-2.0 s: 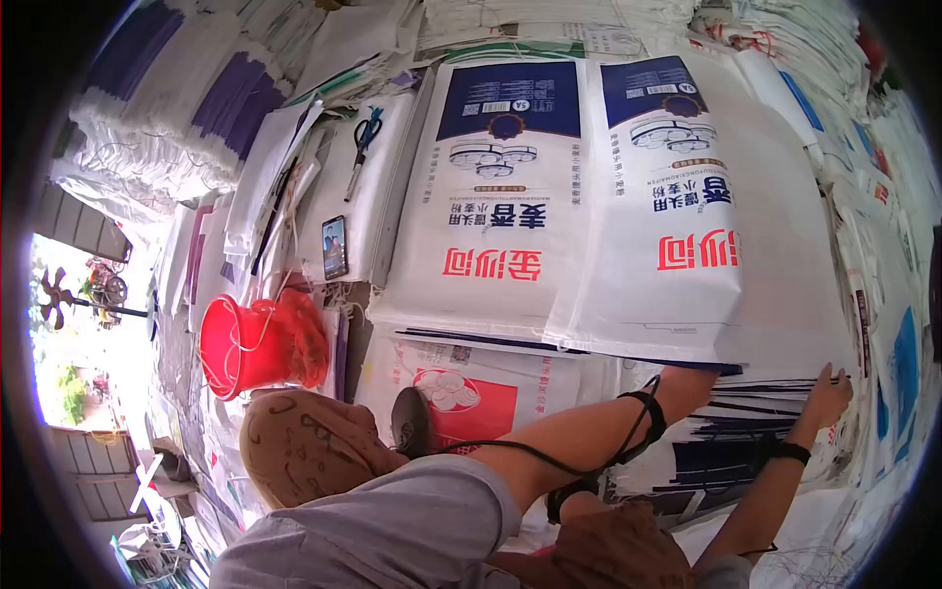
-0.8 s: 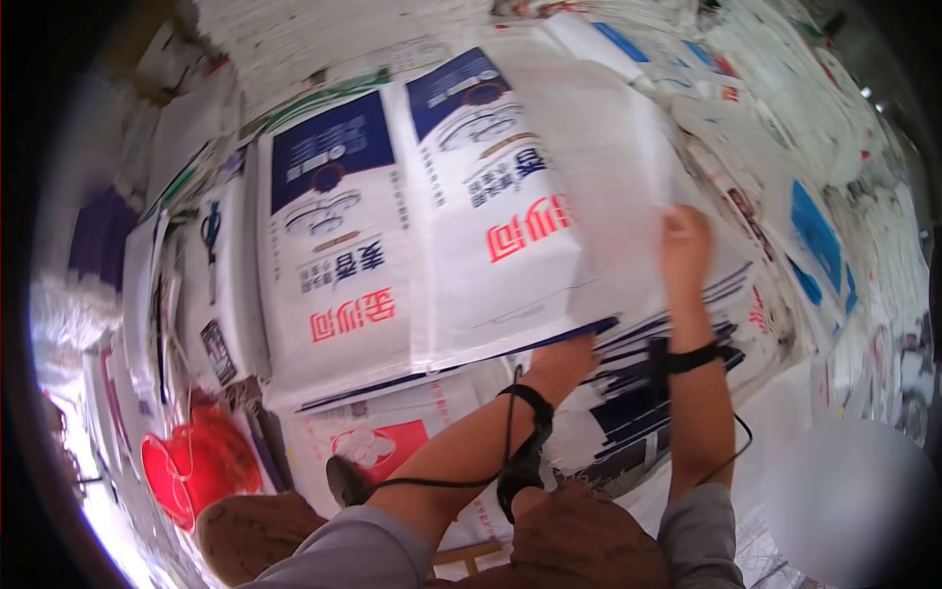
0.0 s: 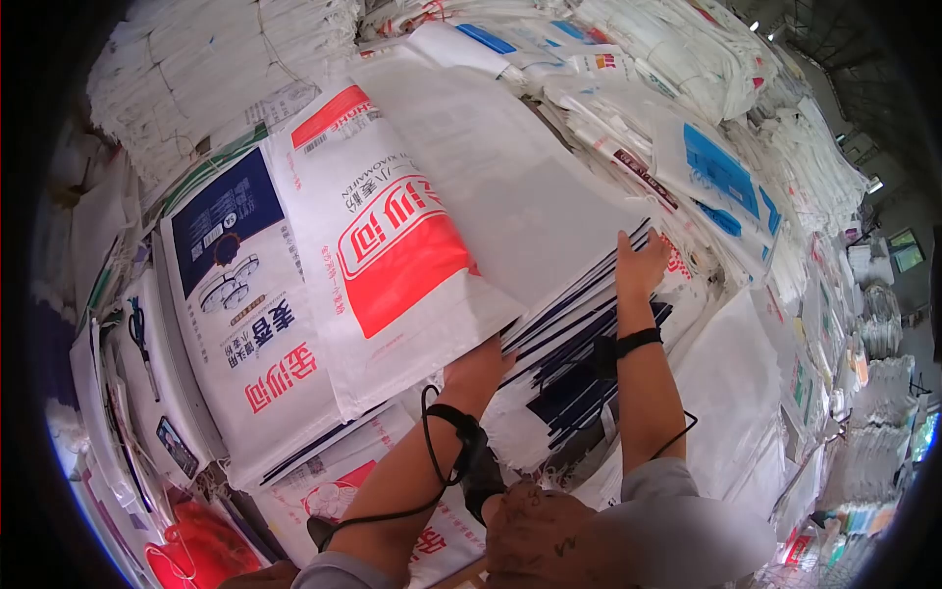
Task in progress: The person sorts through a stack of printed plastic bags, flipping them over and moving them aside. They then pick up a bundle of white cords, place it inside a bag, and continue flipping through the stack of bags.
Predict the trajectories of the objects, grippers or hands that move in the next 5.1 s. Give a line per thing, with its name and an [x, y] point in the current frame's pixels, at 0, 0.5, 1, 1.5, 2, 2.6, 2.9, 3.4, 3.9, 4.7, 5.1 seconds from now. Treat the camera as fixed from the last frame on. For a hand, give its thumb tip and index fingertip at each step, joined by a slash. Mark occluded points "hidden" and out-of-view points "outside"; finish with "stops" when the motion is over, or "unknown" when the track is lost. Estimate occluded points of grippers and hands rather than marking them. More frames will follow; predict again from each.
bundle of printed flour bags: [408, 367] [415, 359] [416, 361] [420, 363] [423, 365] [425, 369] [425, 367] [399, 376] [405, 371] [415, 363] [428, 362]
navy and white flour bag: [508, 184] [508, 187] [512, 187] [373, 229] [393, 235] [393, 235] [393, 235] hidden hidden hidden hidden
navy and white flour bag: hidden hidden hidden [519, 185] [519, 185] [515, 185] [505, 174] [387, 228] [401, 240] [401, 240] hidden
navy and white flour bag: hidden hidden hidden hidden hidden hidden hidden [534, 185] [527, 188] [450, 190] [403, 233]
right hand: [623, 235]/[645, 228] [618, 242]/[636, 228] [610, 228]/[619, 227] [389, 358]/[388, 356] [616, 243]/[637, 233] [614, 236]/[636, 227] [567, 211]/[567, 206] [419, 321]/[413, 311] [618, 248]/[638, 244] [432, 269]/[430, 265] [491, 266]/[485, 253]

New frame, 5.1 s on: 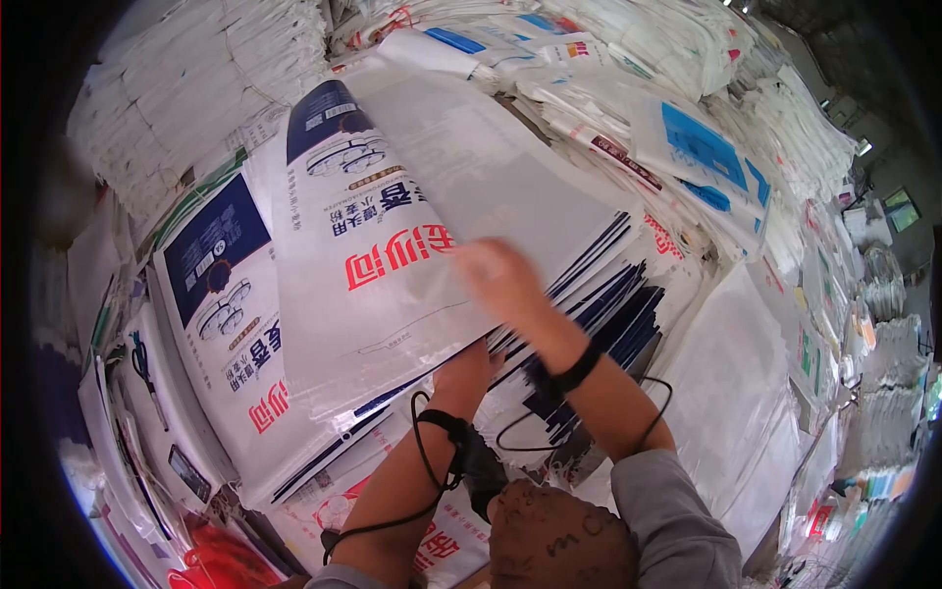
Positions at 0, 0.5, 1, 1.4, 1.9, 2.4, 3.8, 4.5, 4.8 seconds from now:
bundle of printed flour bags: [419, 368] [424, 369] [423, 369] [377, 398] [424, 370] [426, 372] [428, 365] [426, 365] [375, 380]
navy and white flour bag: [500, 177] [504, 187] [481, 180] [368, 233] [380, 240] [380, 240] hidden hidden hidden
navy and white flour bag: hidden hidden hidden [495, 182] [495, 182] [489, 183] [376, 248] stops
navy and white flour bag: hidden hidden hidden hidden hidden hidden [501, 177] [496, 183] [370, 209]
right hand: [467, 267]/[459, 255] [605, 239]/[619, 235] [548, 207]/[553, 208] [381, 365]/[382, 358] [601, 239]/[618, 234] [605, 234]/[620, 229] [583, 229]/[594, 214] [582, 210]/[585, 209] [386, 335]/[387, 336]

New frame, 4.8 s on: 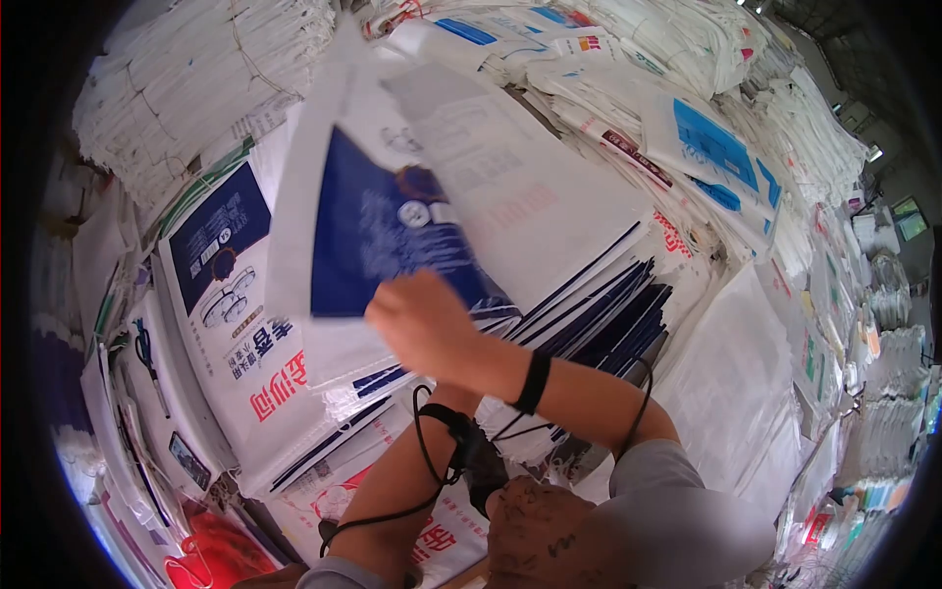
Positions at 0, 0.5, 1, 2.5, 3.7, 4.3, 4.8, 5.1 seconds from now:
bundle of printed flour bags: [375, 371] [432, 363] [429, 356] [424, 366] [425, 360] [416, 369] [414, 363] [429, 359]
navy and white flour bag: [375, 199] [389, 235] [389, 235] hidden hidden hidden hidden hidden
navy and white flour bag: hidden hidden hidden [504, 174] [386, 237] [386, 237] hidden hidden
navy and white flour bag: hidden hidden hidden hidden [506, 176] [493, 167] [369, 225] [386, 230]
left hand: [516, 359]/[492, 329] [511, 346]/[481, 315] [505, 342]/[483, 319] [509, 347]/[479, 316] stops
right hand: [386, 327]/[387, 328] [603, 229]/[620, 217] [610, 214]/[623, 217] [611, 227]/[625, 226] [614, 229]/[624, 227] [601, 210]/[609, 215] [428, 284]/[425, 282] [623, 227]/[630, 223]

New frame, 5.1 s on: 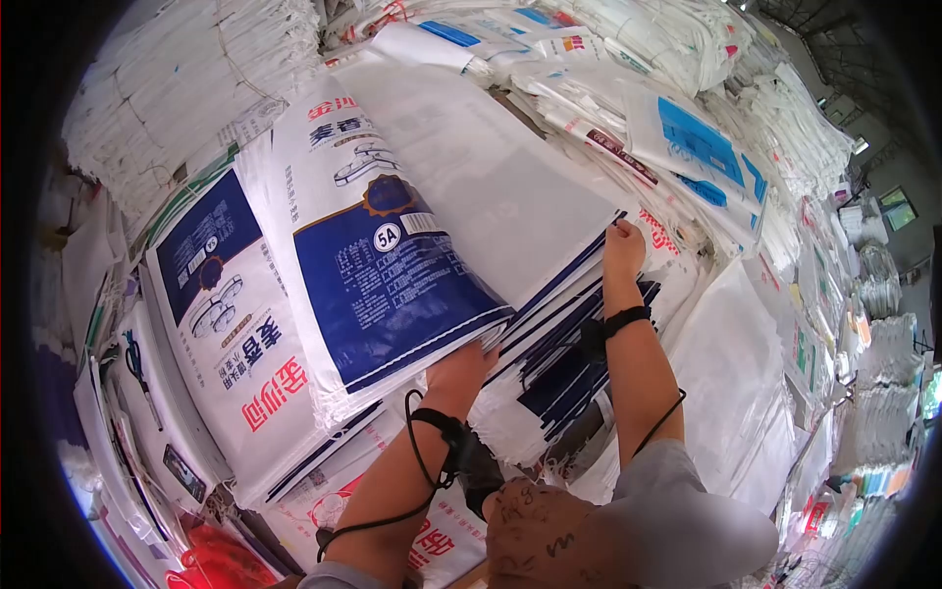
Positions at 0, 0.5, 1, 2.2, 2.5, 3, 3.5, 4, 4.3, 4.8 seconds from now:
bundle of printed flour bags: [419, 364] [422, 365] [423, 366] [415, 366] [422, 366] [423, 368] [385, 385] [425, 367] [400, 371] [363, 376]
navy and white flour bag: [493, 177] [490, 174] [479, 170] [375, 236] [375, 236] [375, 236] hidden hidden hidden hidden
navy and white flour bag: hidden hidden hidden [495, 167] [491, 174] [485, 174] [364, 229] [375, 238] [375, 238] hidden
navy and white flour bag: hidden hidden hidden hidden hidden hidden [483, 177] [483, 177] [482, 174] [357, 217]
right hand: [610, 226]/[617, 221] [608, 217]/[618, 223] [573, 193]/[579, 185] [474, 239]/[472, 231] [622, 224]/[623, 218] [579, 192]/[582, 198] [394, 324]/[398, 314] [600, 232]/[617, 228] [600, 222]/[616, 219] [386, 342]/[375, 340]

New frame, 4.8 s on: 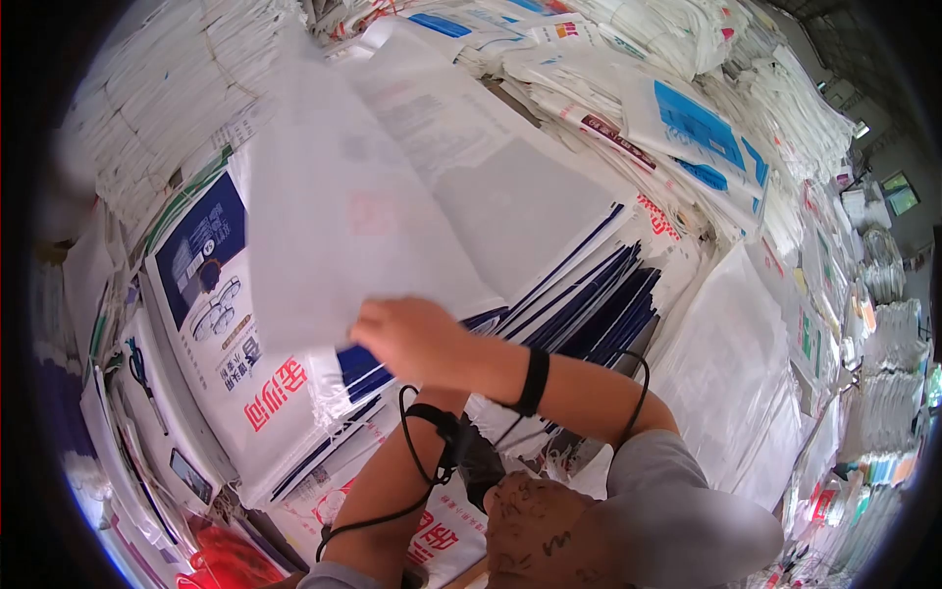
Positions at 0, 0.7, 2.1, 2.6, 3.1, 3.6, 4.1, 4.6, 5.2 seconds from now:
bundle of printed flour bags: [361, 373] [418, 357] [420, 361] [421, 363] [422, 358] stops
navy and white flour bag: [346, 214] [365, 245] hidden hidden hidden hidden hidden hidden hidden
navy and white flour bag: [493, 169] [489, 169] [373, 234] [373, 234] hidden hidden hidden hidden hidden
navy and white flour bag: hidden hidden [483, 171] [469, 165] [372, 233] stops
white-backed flour bag: hidden hidden hidden hidden [494, 166] [491, 165] [485, 165] [493, 161] [492, 148]
right hand: [377, 339]/[365, 337] [598, 219]/[618, 212] [609, 225]/[607, 223] [530, 187]/[536, 189] [489, 242]/[485, 236] [595, 227]/[610, 221] [545, 230]/[557, 233] [560, 209]/[567, 215] [567, 194]/[569, 197]

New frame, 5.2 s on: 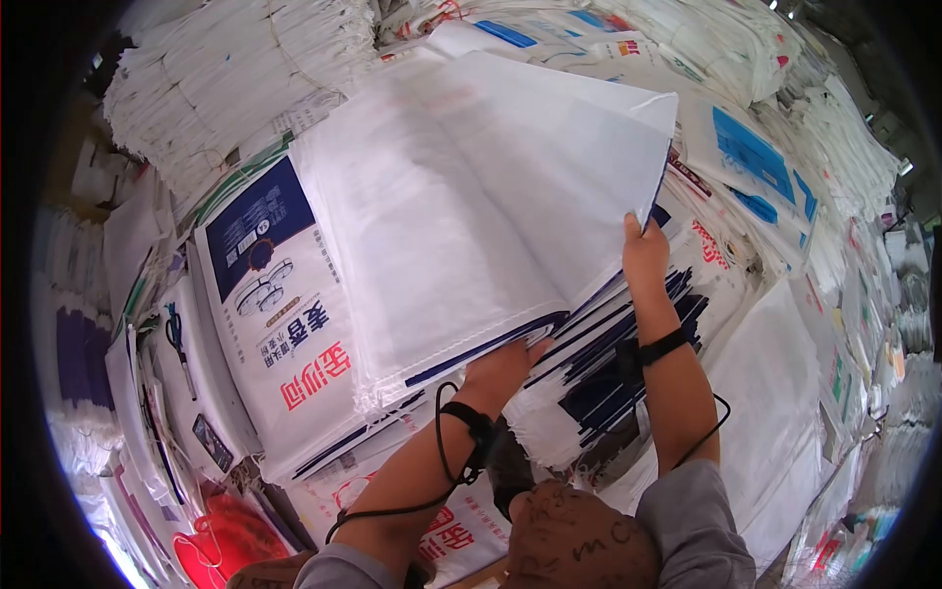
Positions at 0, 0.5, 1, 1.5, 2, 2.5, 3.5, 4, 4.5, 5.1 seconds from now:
bundle of printed flour bags: [471, 353] [470, 355] [457, 355] [458, 340] [458, 325] [461, 328] [458, 325] [434, 270] [407, 267] [440, 221]
white-backed flour bag: [559, 162] [575, 161] [620, 188] [677, 231] [764, 417] [758, 419] [751, 415] [751, 415] hidden hidden
right hand: [630, 215]/[630, 218] [651, 189]/[650, 195] [735, 267]/[733, 276] [805, 350]/[800, 361] [697, 585]/outside [712, 546]/[711, 549] [757, 473]/[779, 471] [504, 362]/[478, 338] [447, 361]/[402, 330] [553, 229]/[574, 200]

